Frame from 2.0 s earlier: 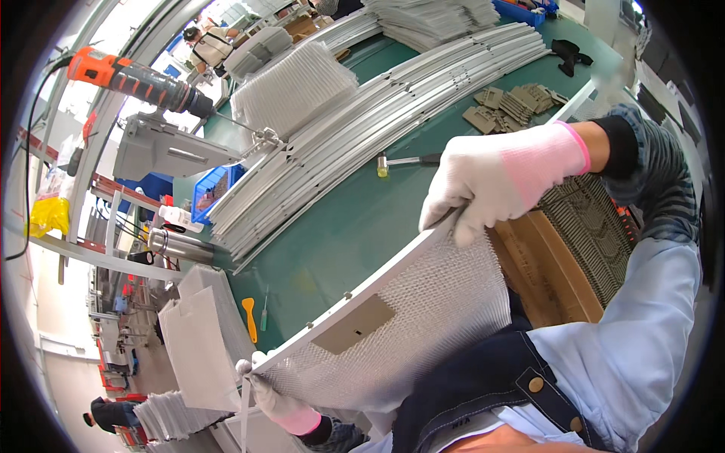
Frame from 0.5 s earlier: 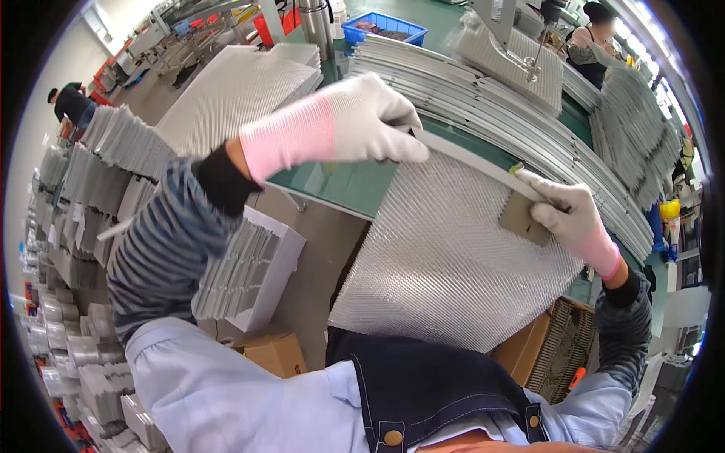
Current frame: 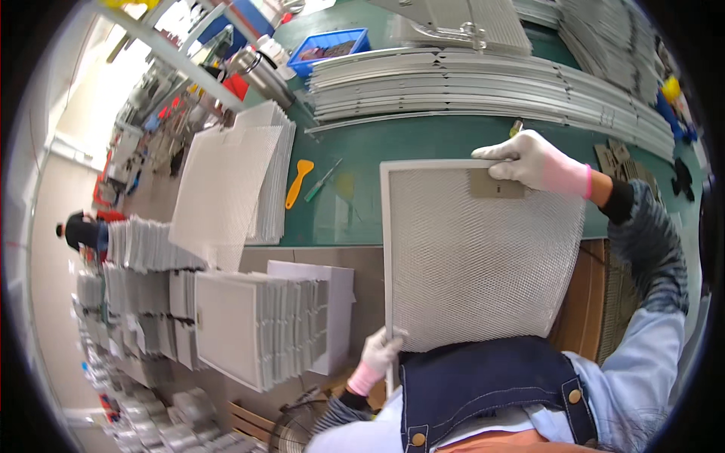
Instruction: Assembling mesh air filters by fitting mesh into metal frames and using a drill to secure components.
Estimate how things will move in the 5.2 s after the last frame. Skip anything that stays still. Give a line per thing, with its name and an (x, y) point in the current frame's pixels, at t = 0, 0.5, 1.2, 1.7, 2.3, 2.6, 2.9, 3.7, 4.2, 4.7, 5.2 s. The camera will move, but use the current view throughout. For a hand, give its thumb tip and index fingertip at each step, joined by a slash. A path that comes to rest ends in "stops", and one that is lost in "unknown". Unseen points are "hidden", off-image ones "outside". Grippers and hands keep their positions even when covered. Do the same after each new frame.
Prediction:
metal-framed mesh air filter: (476, 255) (475, 250) (456, 251) (395, 26) (465, 246) (482, 243) (485, 246) (484, 254) (463, 264) (459, 218) (439, 175)
left hand: (401, 337)/(404, 330) (384, 273)/(396, 267) (367, 317)/(371, 303) (358, 290)/(363, 273) (437, 178)/(427, 163) (474, 182)/(455, 171) (482, 189)/(456, 179) (498, 190)/(476, 179) (437, 190)/(435, 158) (460, 294)/(482, 285) (378, 215)/(381, 204)
right hand: (494, 169)/(477, 150) (550, 178)/(550, 181) (521, 313)/(513, 308) (596, 53)/(559, 29) (532, 187)/(521, 190) (545, 183)/(544, 180) (538, 182)/(530, 180) (541, 204)/(529, 183) (530, 194)/(520, 186) (534, 157)/(524, 150) (565, 168)/(545, 121)

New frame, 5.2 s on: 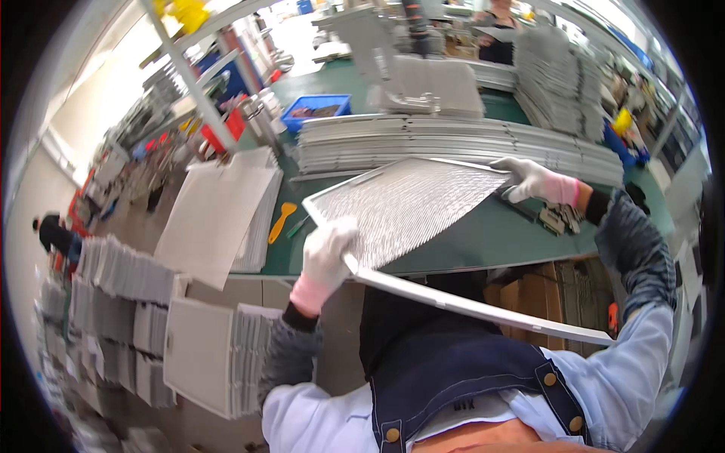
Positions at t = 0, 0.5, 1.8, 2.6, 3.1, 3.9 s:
metal-framed mesh air filter: (402, 210) (445, 184) (419, 264) (452, 250) (472, 250) (463, 250)
left hand: (354, 240)/(357, 228) (385, 176)/(372, 150) (405, 214)/(434, 182) (446, 205)/(440, 205) (475, 210)/(466, 211) (489, 207)/(488, 197)
right hand: (507, 198)/(490, 165) (537, 149)/(530, 137) (517, 165)/(498, 173) (499, 210)/(505, 187) (525, 211)/(529, 189) (503, 222)/(506, 193)

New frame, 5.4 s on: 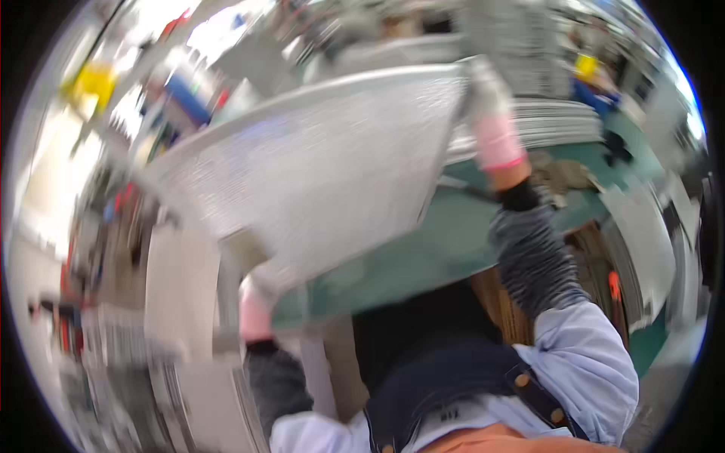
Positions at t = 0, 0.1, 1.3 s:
metal-framed mesh air filter: (323, 170) (326, 166) (303, 178)
left hand: (282, 277)/(291, 271) (236, 248)/(245, 236) (401, 138)/(376, 131)
right hand: (483, 86)/(464, 71) (443, 95)/(438, 85) (443, 182)/(438, 175)

